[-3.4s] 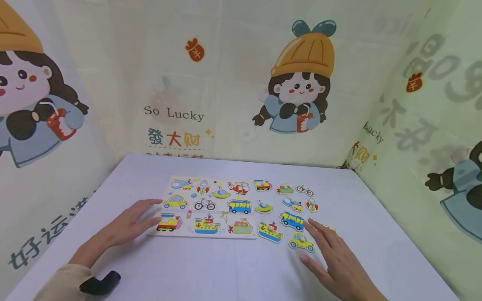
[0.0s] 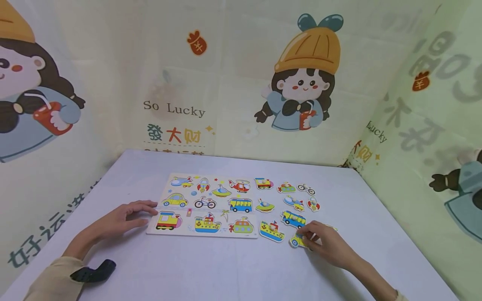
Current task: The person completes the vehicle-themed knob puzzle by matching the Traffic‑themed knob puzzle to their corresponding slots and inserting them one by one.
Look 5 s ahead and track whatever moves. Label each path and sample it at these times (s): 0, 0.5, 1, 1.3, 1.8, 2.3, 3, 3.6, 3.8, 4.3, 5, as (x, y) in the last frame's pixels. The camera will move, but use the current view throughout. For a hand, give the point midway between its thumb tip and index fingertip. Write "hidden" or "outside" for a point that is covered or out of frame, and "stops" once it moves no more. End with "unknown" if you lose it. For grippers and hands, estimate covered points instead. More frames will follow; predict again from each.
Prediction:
yellow car puzzle piece: (301, 242) (298, 240) (290, 244) (285, 245) (271, 240) (258, 236) (236, 234) (221, 228) (216, 227) (206, 222) (192, 215)
right hand: (301, 242) (297, 239) (291, 244) (285, 244) (271, 240) (257, 236) (235, 232) (219, 227) (213, 225) (204, 220) (192, 214)

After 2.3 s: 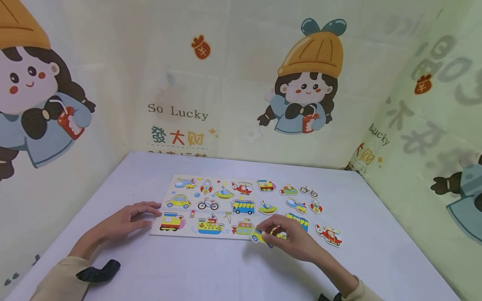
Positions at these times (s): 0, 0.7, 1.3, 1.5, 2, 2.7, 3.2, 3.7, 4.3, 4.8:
yellow car puzzle piece: (261, 237) (239, 235) (225, 229) (219, 227) (209, 223) (196, 216) (193, 213) (189, 209) (183, 205) (178, 202)
right hand: (260, 237) (238, 234) (222, 228) (216, 226) (208, 221) (195, 215) (192, 212) (187, 207) (182, 203) (177, 199)

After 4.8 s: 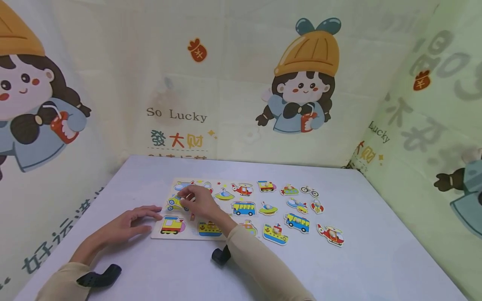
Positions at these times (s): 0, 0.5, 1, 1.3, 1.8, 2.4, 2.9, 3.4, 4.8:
right hand: (176, 200) (173, 200) (173, 201) (171, 202) (173, 203) (174, 204) (175, 203) (175, 207) (187, 212)

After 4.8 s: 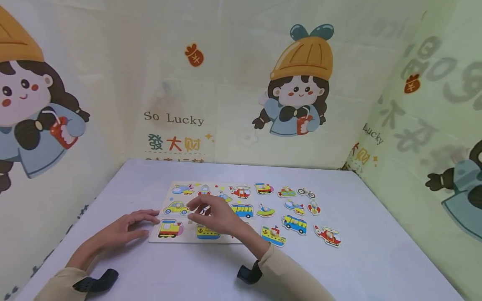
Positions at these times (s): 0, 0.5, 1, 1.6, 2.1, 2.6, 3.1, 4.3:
right hand: (186, 215) (209, 208) (230, 206) (241, 206) (251, 207) (258, 208) (263, 212) (264, 211)

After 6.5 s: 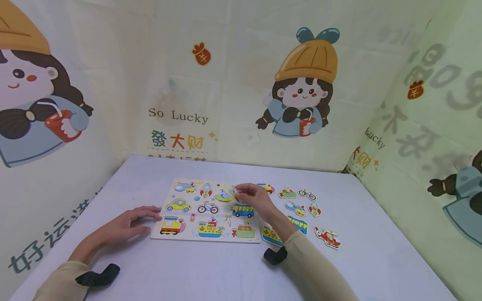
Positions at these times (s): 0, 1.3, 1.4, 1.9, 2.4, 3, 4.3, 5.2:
flying saucer puzzle piece: (236, 196) (225, 193) (224, 193) (224, 195) stops
right hand: (235, 193) (224, 189) (224, 190) (222, 193) (222, 195) (221, 195) (243, 183) (261, 182)

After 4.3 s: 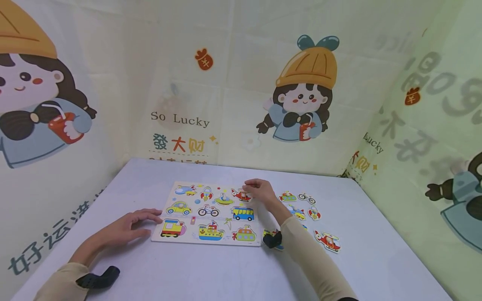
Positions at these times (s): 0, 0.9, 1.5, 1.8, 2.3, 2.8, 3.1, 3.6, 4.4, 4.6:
train puzzle piece: hidden (264, 192) (265, 192) (265, 192) (265, 192) (267, 190) (260, 191) (246, 194) (230, 200) (228, 202)
right hand: (244, 186) (261, 184) (266, 188) (265, 189) (265, 190) (266, 188) (260, 190) (248, 192) (232, 199) (228, 201)

